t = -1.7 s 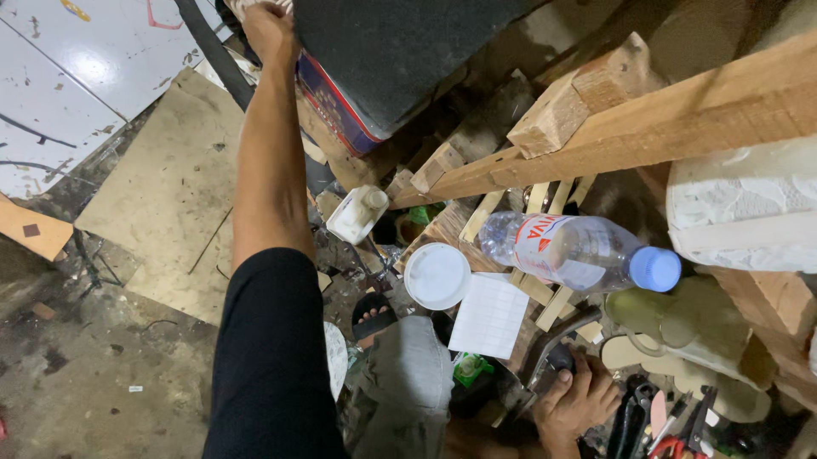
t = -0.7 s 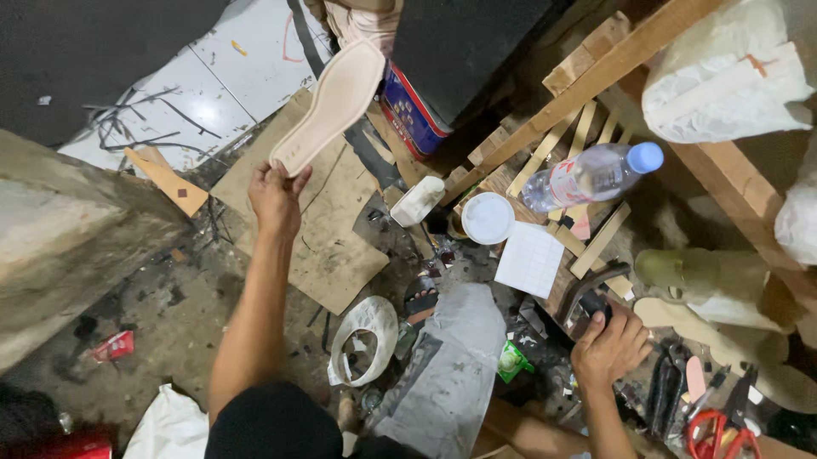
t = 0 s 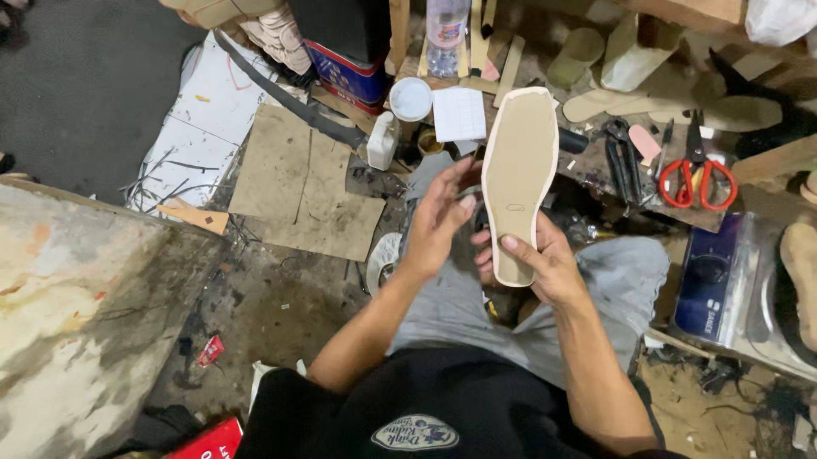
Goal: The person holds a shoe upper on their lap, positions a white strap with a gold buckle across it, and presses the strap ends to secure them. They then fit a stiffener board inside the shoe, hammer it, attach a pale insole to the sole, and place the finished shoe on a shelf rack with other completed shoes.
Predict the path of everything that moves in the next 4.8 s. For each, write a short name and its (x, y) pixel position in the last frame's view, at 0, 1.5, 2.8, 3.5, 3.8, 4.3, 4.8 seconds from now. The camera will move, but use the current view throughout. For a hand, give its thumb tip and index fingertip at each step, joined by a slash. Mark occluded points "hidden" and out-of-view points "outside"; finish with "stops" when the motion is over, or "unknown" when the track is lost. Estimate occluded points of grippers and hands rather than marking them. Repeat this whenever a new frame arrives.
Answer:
pale pink insole: (518, 181) (555, 164) (543, 187) (537, 195) (535, 194) (534, 198) (540, 201)
left hand: (472, 204)/(468, 162) (520, 109)/(582, 104) (506, 122)/(568, 108) (498, 122)/(559, 115) (494, 121)/(560, 116) (492, 131)/(559, 123) (547, 171)/(550, 130)
right hand: (504, 236)/(495, 212) (601, 259)/(517, 252) (534, 282)/(542, 264) (532, 298)/(523, 279) (529, 297)/(524, 276) (527, 303)/(521, 281) (534, 299)/(529, 278)

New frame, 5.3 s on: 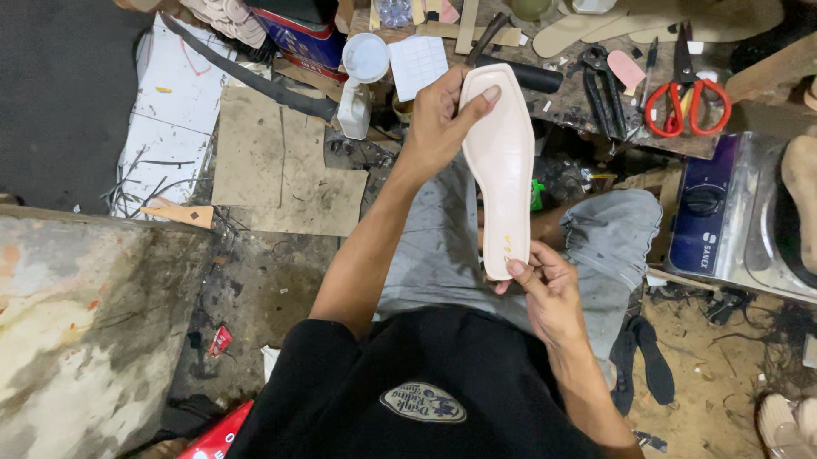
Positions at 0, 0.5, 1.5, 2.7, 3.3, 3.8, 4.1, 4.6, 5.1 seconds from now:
pale pink insole: (502, 168) (500, 173) (510, 179) (517, 162) (500, 183) (496, 204) (488, 200) (491, 176) (496, 185)
left hand: (491, 97)/(491, 91) (454, 105)/(507, 73) (463, 107)/(501, 54) (493, 120)/(508, 124) (463, 114)/(473, 132) (463, 135)/(482, 138) (457, 123)/(478, 132) (445, 114)/(502, 89) (446, 112)/(511, 90)
right hand: (511, 263)/(504, 245) (496, 271)/(492, 252) (534, 275)/(523, 255) (523, 244)/(512, 236) (512, 256)/(510, 244) (505, 257)/(491, 238) (498, 256)/(487, 236) (493, 266)/(479, 247) (500, 290)/(485, 266)

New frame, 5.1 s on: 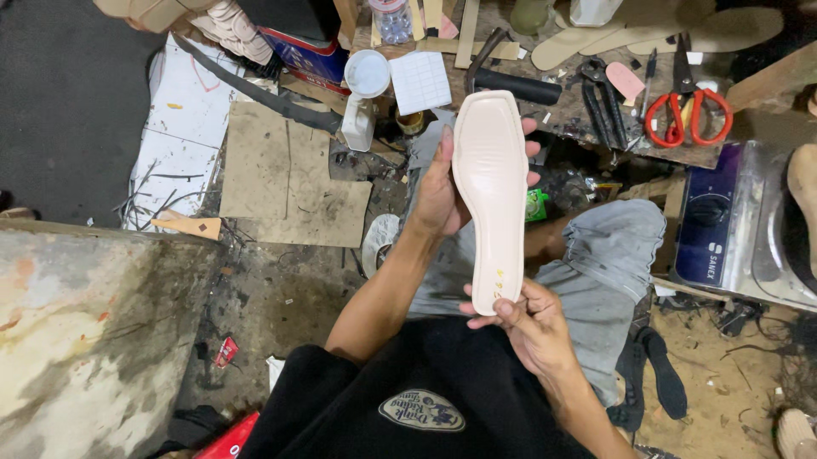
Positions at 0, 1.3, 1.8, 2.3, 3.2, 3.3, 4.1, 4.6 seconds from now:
pale pink insole: (494, 198) (517, 203) (525, 196) (519, 204) (518, 216) (518, 217) (506, 207) (512, 213)
left hand: (442, 128)/(507, 105) (489, 144)/(498, 136) (487, 147)/(485, 111) (471, 155)/(488, 117) (462, 145)/(475, 126) (463, 141)/(474, 126) (469, 126)/(517, 98) (468, 129)/(519, 101)
right hand: (500, 302)/(486, 278) (521, 292)/(509, 277) (547, 277)/(549, 253) (546, 285)/(551, 252) (559, 283)/(563, 254) (559, 281)/(562, 253) (514, 290)/(488, 284) (529, 304)/(499, 297)

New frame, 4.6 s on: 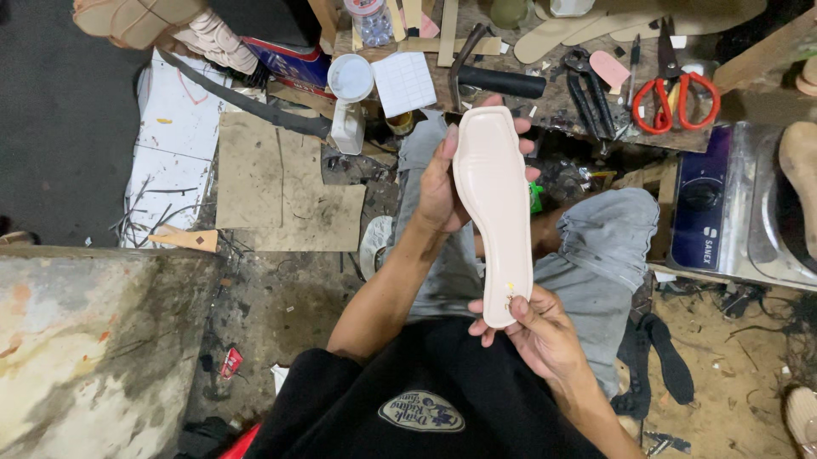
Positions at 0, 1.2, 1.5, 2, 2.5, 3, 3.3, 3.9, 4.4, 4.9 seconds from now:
pale pink insole: (499, 212) outside outside outside outside outside outside outside outside outside
left hand: (449, 130)/(499, 98) (507, 204)/(516, 190) (509, 202)/(518, 188) (516, 191)/(524, 176) (515, 136)/(529, 146) (530, 161)/(540, 173) (538, 160)/(549, 170) (518, 145)/(534, 148) (514, 142)/(528, 140) (528, 142)/(543, 145)
right hand: (523, 302)/(493, 295) (730, 242)/(721, 217) (711, 240)/(728, 219) (721, 257)/(747, 237) (784, 308)/(799, 294) outside outside outside outside outside

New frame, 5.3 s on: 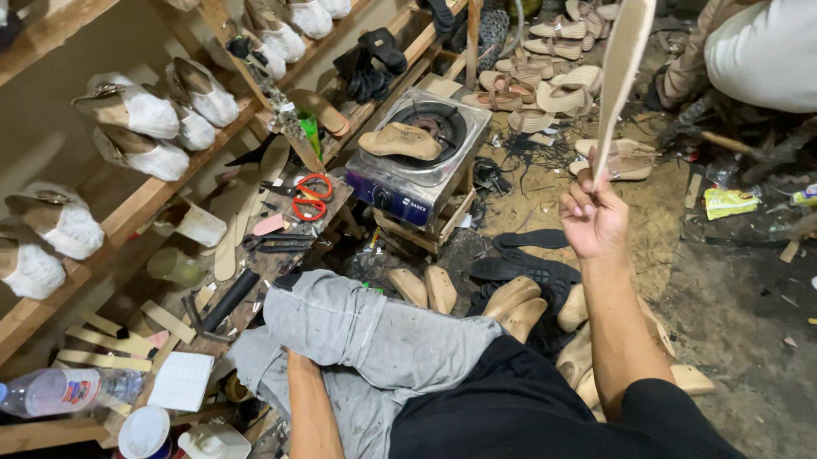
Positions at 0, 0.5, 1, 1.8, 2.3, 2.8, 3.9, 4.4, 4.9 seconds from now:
pale pink insole: (618, 74) (600, 71) (574, 61) (552, 56) (574, 56) (559, 66) (472, 119) (330, 298) (299, 336)
left hand: (290, 296)/(309, 285) (283, 292)/(311, 285) (260, 313)/(291, 302) (276, 305)/(295, 306) (278, 307)/(301, 302) (277, 310)/(293, 309) (282, 324)/(292, 316) (298, 311)/(292, 294) (247, 330)/(247, 307)
right hand: (604, 172)/(593, 152) (589, 165)/(578, 146) (568, 161)/(566, 142) (542, 158)/(541, 131) (545, 162)/(534, 134) (539, 169)/(529, 141) (470, 202)/(467, 190) (369, 347)/(360, 337) (360, 384)/(350, 381)

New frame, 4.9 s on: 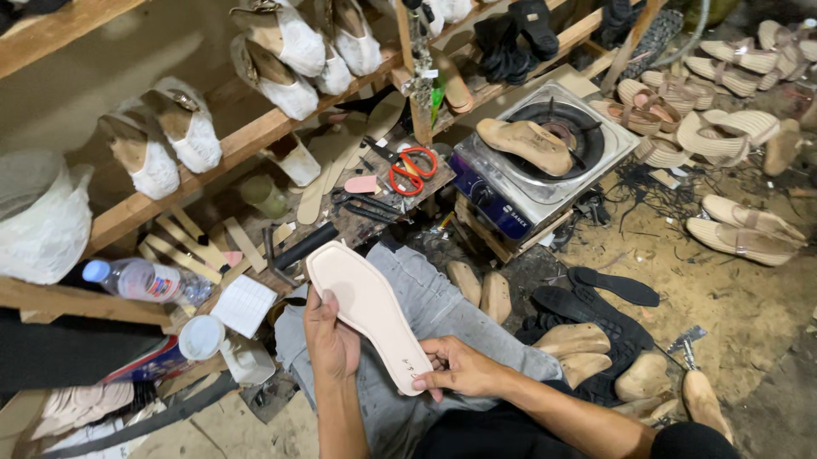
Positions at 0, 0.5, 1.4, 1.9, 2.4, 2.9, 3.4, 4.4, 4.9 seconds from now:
pale pink insole: (370, 316) (341, 309) (289, 334) (292, 334) (394, 330) (420, 335) (429, 341) (169, 434) outside
left hand: (327, 295)/(330, 268) (264, 339)/(302, 264) (219, 350)/(236, 293) (207, 348)/(232, 290) (335, 281)/(352, 242) (370, 281)/(384, 251) (385, 284)/(405, 247) (234, 450)/(212, 449) outside
right hand: (414, 386)/(403, 376) (395, 385)/(384, 373) (359, 376)/(347, 372) (369, 374)/(361, 369) (442, 262)/(412, 251) (457, 268)/(427, 254) (433, 270)/(428, 259) (384, 252)/(380, 250) (388, 250)/(385, 247)

